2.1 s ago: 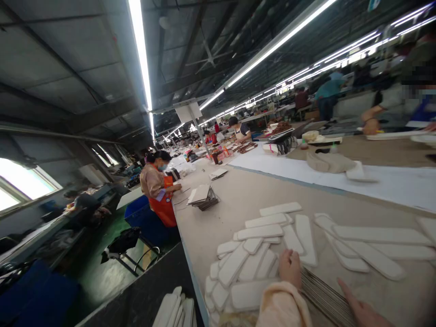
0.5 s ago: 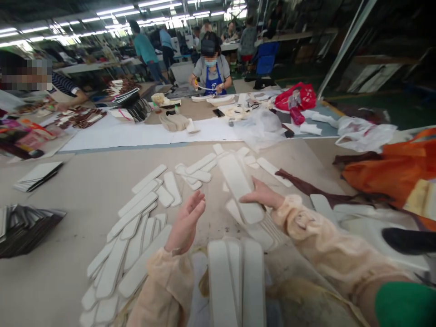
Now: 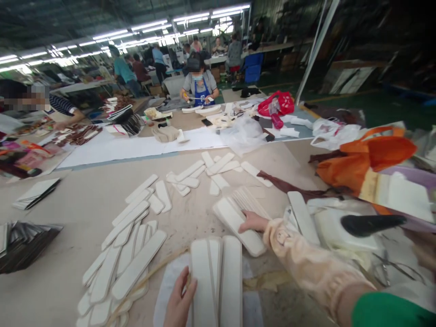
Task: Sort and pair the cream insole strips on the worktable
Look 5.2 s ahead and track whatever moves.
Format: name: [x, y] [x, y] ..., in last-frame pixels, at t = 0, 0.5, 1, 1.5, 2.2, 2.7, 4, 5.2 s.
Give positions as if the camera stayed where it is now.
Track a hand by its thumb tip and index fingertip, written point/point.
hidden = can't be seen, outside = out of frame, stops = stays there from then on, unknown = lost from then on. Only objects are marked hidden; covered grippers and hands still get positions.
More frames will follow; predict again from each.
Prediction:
stack of cream insole strips: [206, 282] [205, 294] [208, 293] [208, 292] [211, 295] [213, 297] [210, 295] [213, 292]
thick stack of cream insole strips: [232, 282] [232, 282] [232, 282] [232, 282] [233, 284] [235, 288] [236, 290] [233, 284]
left hand: [193, 275]/[187, 267] [201, 289]/[195, 278] [210, 298]/[202, 280] [215, 303]/[204, 279] [218, 310]/[198, 280] [212, 300]/[205, 279] outside/[228, 299] [221, 311]/[199, 272]
right hand: [241, 231]/[238, 217] [239, 230]/[238, 218] [241, 228]/[246, 203] [239, 234]/[243, 209] [247, 289]/[245, 276] [243, 295]/[245, 285] [240, 283]/[243, 270] [226, 284]/[233, 262]

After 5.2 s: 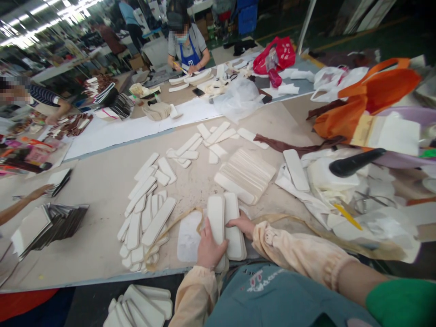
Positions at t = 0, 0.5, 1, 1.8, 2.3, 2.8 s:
thick stack of cream insole strips: [234, 226] [249, 228] [251, 219] [243, 264] [252, 257] [254, 256]
left hand: [225, 240]/[205, 219] [227, 239]/[204, 218] [242, 217]/[226, 198] [183, 242]/[222, 218] [192, 232]/[228, 217] [193, 230]/[231, 213]
right hand: [228, 225]/[233, 212] [247, 228]/[241, 222] [243, 222]/[236, 196] [259, 278]/[230, 214] [273, 266]/[241, 210] [274, 262]/[242, 206]

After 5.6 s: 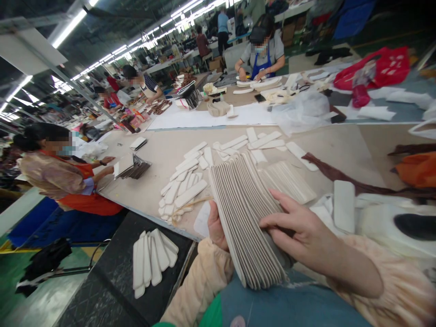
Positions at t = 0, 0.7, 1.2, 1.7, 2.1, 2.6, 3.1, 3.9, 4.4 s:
thick stack of cream insole strips: [245, 222] [244, 220] [245, 219] [244, 216] [243, 213] [242, 214] [241, 214] [267, 228] [258, 233]
right hand: [274, 228]/[260, 227] [255, 244]/[257, 225] [258, 236]/[258, 225] [264, 230]/[253, 228] [257, 237]/[250, 227] [249, 244]/[250, 227] [251, 242]/[249, 227] [270, 225]/[267, 209] [255, 231]/[251, 228]

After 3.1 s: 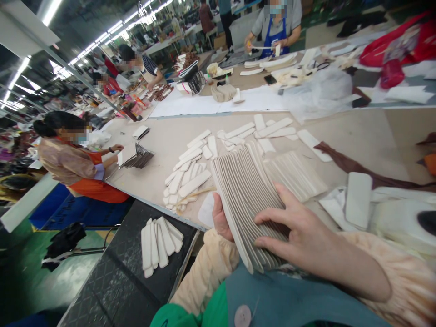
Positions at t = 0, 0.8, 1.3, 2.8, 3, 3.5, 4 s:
thick stack of cream insole strips: [249, 208] [275, 221] [264, 224] [251, 223] [253, 219] stops
left hand: [216, 192]/[244, 186] [274, 208]/[266, 196] [270, 236]/[255, 215] [210, 197]/[208, 191] [197, 183]/[189, 176] [194, 180]/[189, 179] [198, 180]/[190, 174]
right hand: [260, 238]/[258, 223] [279, 220]/[275, 202] [260, 223]/[257, 220] [256, 215]/[262, 211] [268, 215]/[278, 211] [271, 222]/[280, 215] [270, 222]/[275, 214]

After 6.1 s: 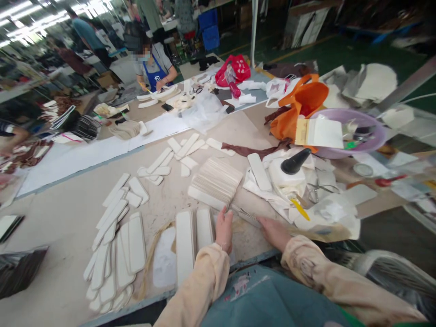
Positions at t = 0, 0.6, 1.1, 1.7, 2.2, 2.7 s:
thick stack of cream insole strips: [205, 236] [205, 236] [205, 236] [205, 236] [209, 245] [206, 245]
thin bunch of cream insole strips: [246, 217] [251, 220] [248, 206] [217, 236] hidden hidden
right hand: [266, 227]/[256, 219] [261, 225]/[254, 218] [255, 217]/[251, 209] [221, 232]/[218, 232] [210, 238]/[208, 240] [206, 238]/[213, 241]

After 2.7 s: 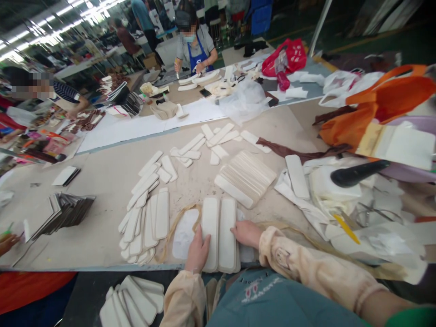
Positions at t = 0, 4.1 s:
thick stack of cream insole strips: [228, 234] [246, 174]
left hand: [208, 235]/[201, 225] [243, 174]/[244, 177]
right hand: [231, 228]/[236, 233] [251, 177]/[250, 166]

